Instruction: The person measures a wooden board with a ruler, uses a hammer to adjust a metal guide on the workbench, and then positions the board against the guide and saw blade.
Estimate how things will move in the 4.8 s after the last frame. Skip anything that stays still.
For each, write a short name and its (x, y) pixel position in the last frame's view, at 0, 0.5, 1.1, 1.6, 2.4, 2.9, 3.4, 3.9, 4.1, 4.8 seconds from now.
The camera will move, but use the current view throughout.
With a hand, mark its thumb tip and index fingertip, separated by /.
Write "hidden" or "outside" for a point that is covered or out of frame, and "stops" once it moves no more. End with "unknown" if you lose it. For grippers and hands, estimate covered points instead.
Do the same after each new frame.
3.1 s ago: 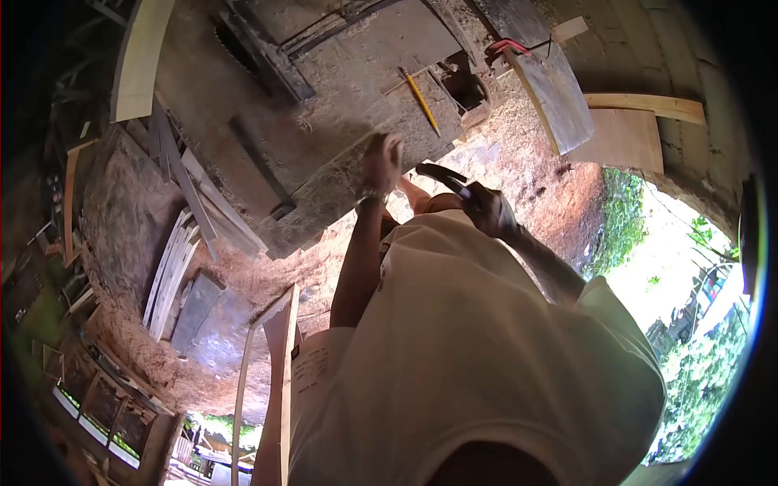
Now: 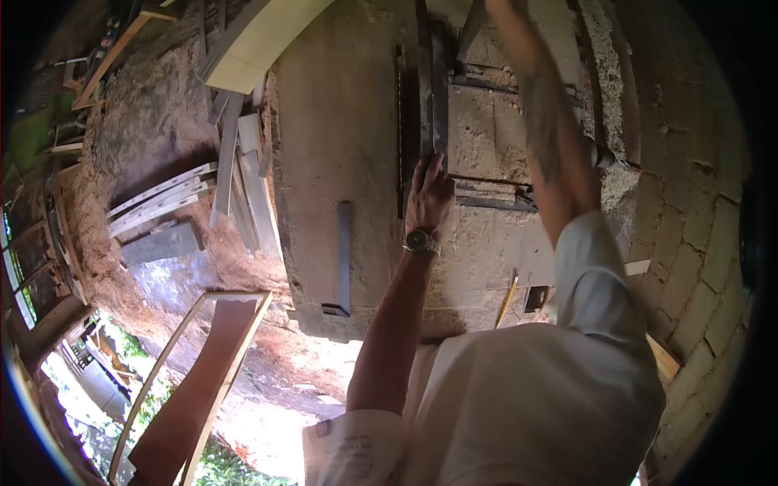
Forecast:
claw hammer: (472, 27) (506, 133) (492, 429) (486, 382) (472, 369) (447, 349) (449, 349) (448, 346) (451, 350) (470, 360)
left hand: (445, 186)/(446, 182) (446, 186)/(448, 182) (454, 333)/(476, 329) (407, 327)/(415, 325) (415, 326)/(418, 326) (414, 326)/(416, 327) (414, 326)/(417, 327) (414, 327)/(414, 329) (414, 324)/(413, 325) (419, 325)/(417, 323)
right hand: outside (586, 177)/(566, 172) (551, 481)/(542, 465) (542, 386)/(530, 388) (463, 384)/(469, 383) (443, 363)/(450, 360) (445, 362)/(453, 358) (443, 360)/(451, 357) (445, 364)/(452, 360) (463, 375)/(468, 374)

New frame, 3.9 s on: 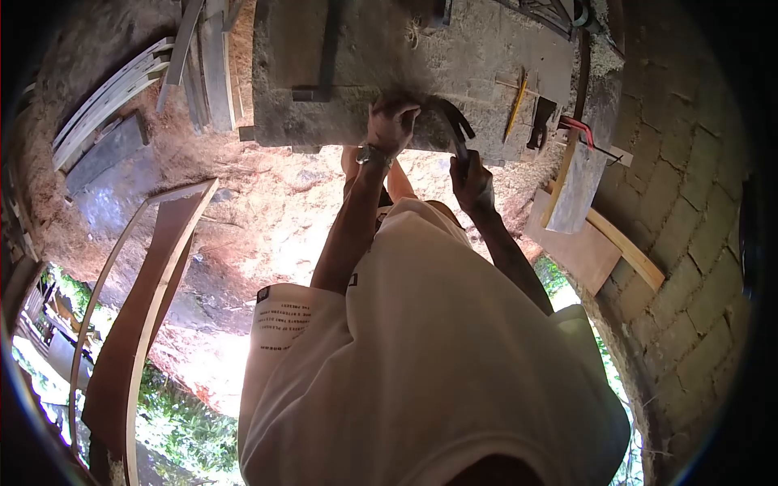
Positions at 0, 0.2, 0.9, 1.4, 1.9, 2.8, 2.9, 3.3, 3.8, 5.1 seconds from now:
claw hammer: (458, 139) (464, 141) (489, 159) (516, 178) (508, 168) (518, 18) (508, 13) (495, 5) (513, 18) outside
left hand: (415, 109)/(416, 109) (414, 106)/(414, 105) (420, 107)/(419, 103) (450, 66)/(455, 59) outside outside outside outside outside outside
right hand: (453, 160)/(462, 157) (457, 162)/(466, 158) (481, 180)/(486, 182) (515, 198)/(516, 198) (510, 187)/(512, 188) (513, 41)/(523, 33) (504, 33)/(513, 24) (498, 33)/(505, 26) (502, 33)/(509, 30) outside

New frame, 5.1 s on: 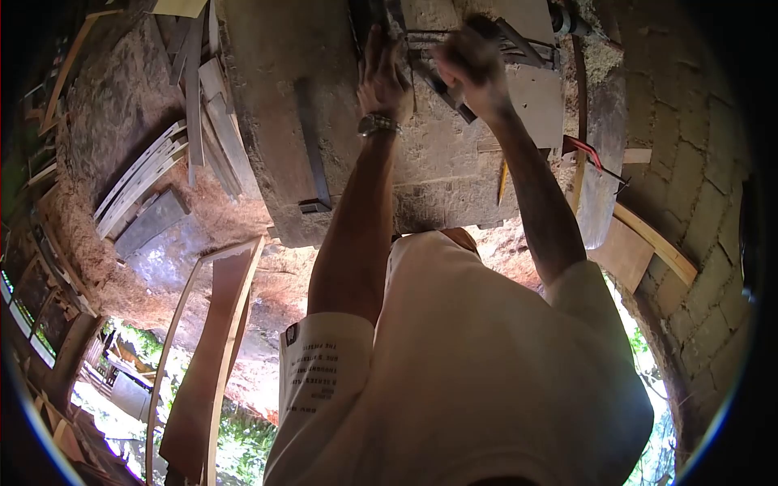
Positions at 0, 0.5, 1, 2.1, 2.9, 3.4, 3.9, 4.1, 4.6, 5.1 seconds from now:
claw hammer: (472, 43) (456, 48) (463, 84) (533, 159) (481, 158) (471, 133) (471, 131) (482, 150) (466, 140) (465, 127)
left hand: (390, 61)/(400, 39) (394, 61)/(404, 42) (412, 61)/(416, 45) (428, 87)/(431, 86) (418, 92)/(418, 93) (421, 94)/(418, 91) (422, 91)/(417, 86) (418, 80)/(414, 56) (395, 72)/(376, 48) (391, 70)/(373, 52)
right hand: (430, 59)/(435, 63) (438, 29)/(443, 35) (465, 62)/(471, 62) (582, 185)/(568, 165) (480, 201)/(490, 185) (467, 178)/(481, 162) (474, 176)/(484, 167) (475, 179)/(484, 170) (461, 167)/(470, 164) (464, 163)/(472, 159)

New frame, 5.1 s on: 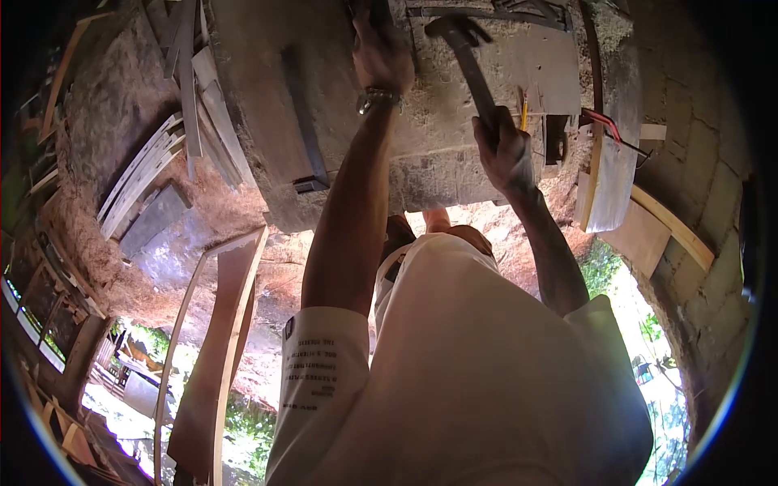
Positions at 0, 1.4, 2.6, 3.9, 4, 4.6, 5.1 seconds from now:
claw hammer: (477, 83) (466, 91) (450, 91) (485, 114) (499, 146) (552, 243) (582, 194)
left hand: (388, 23)/(367, 7) (390, 21)/(370, 7) (388, 21)/(370, 7) (382, 23)/(365, 13) (387, 23)/(368, 16) (526, 154)/(548, 154) (526, 170)/(545, 149)
right hand: (478, 123)/(487, 118) (466, 122)/(475, 129) (453, 124)/(464, 124) (474, 151)/(486, 155) (488, 185)/(496, 188) (555, 263)/(546, 260) (583, 195)/(583, 205)

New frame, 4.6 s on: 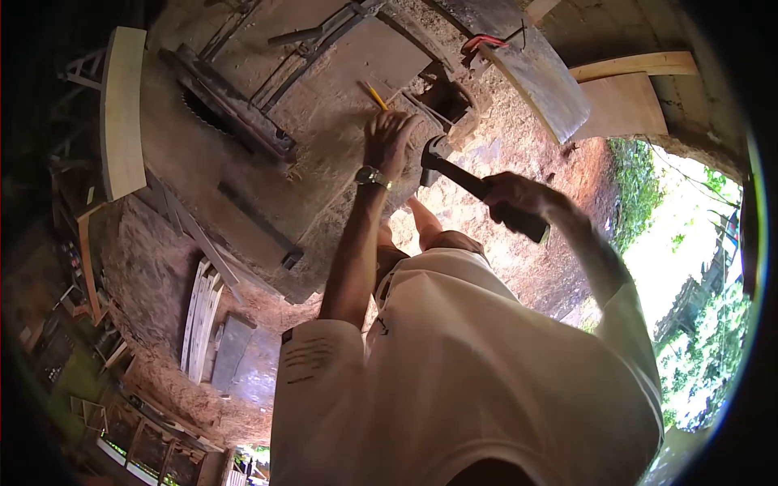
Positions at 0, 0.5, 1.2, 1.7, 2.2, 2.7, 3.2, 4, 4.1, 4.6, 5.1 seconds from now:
claw hammer: (468, 182) (456, 122) (460, 168) (439, 179) (364, 146) (299, 99) (178, 32) (166, 27) (171, 35) (164, 19) (177, 37)
left hand: (399, 135)/(415, 118) (408, 145)/(404, 118) (447, 142)/(428, 123) (393, 179)/(395, 164) (180, 58)/(179, 60) (186, 46)/(185, 46) (176, 47)/(175, 46) (178, 47)/(175, 48) (178, 48)/(175, 48) (168, 52)/(166, 53) (165, 52)/(162, 53)
right hand: (483, 197)/(479, 201) (454, 122)/(469, 128) (437, 164)/(426, 138) (473, 193)/(449, 170) (392, 174)/(379, 141) (315, 108)/(307, 94) (177, 43)/(180, 35) (169, 35)/(169, 28) (173, 36)/(174, 31) (161, 26)/(162, 18) (174, 36)/(179, 34)

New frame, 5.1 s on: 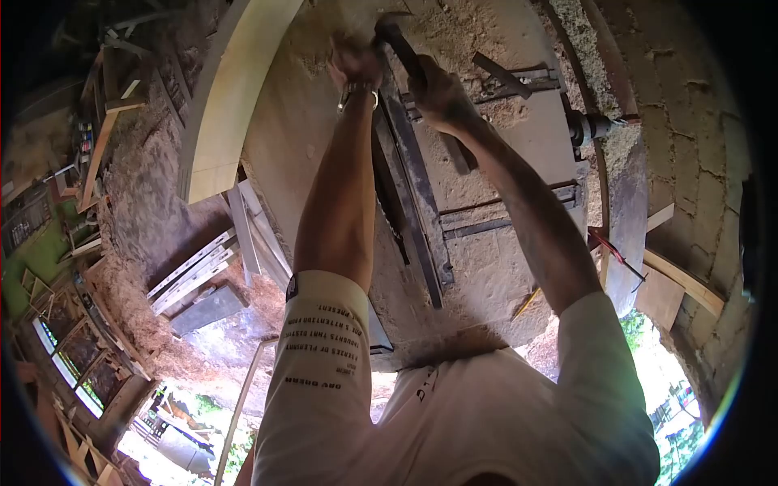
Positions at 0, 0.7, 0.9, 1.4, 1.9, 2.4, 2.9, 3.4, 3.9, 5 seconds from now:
claw hammer: (413, 67) (428, 61) (418, 51) (418, 40) (398, 41) (394, 67) (554, 360) (548, 382) (545, 393) (557, 330)
pale wooden board: (230, 92) (230, 92) (230, 92) (230, 92) (230, 92) (230, 92) (230, 92) (231, 109) (329, 341) (454, 364)
left hand: (352, 42)/(345, 36) (349, 41)/(347, 38) (352, 40)/(350, 38) (350, 42)/(346, 37) (349, 41)/(338, 34) (348, 39)/(340, 33) (355, 36)/(345, 25) (241, 139)/(211, 123) (346, 340)/(326, 334) (481, 387)/(479, 382)
right hand: (414, 65)/(417, 62) (418, 64)/(420, 59) (418, 58)/(419, 54) (409, 43)/(415, 38) (396, 54)/(404, 42) (403, 87)/(411, 72) (530, 371)/(536, 369) (502, 439)/(506, 443) (533, 397)/(535, 396) (550, 346)/(551, 339)

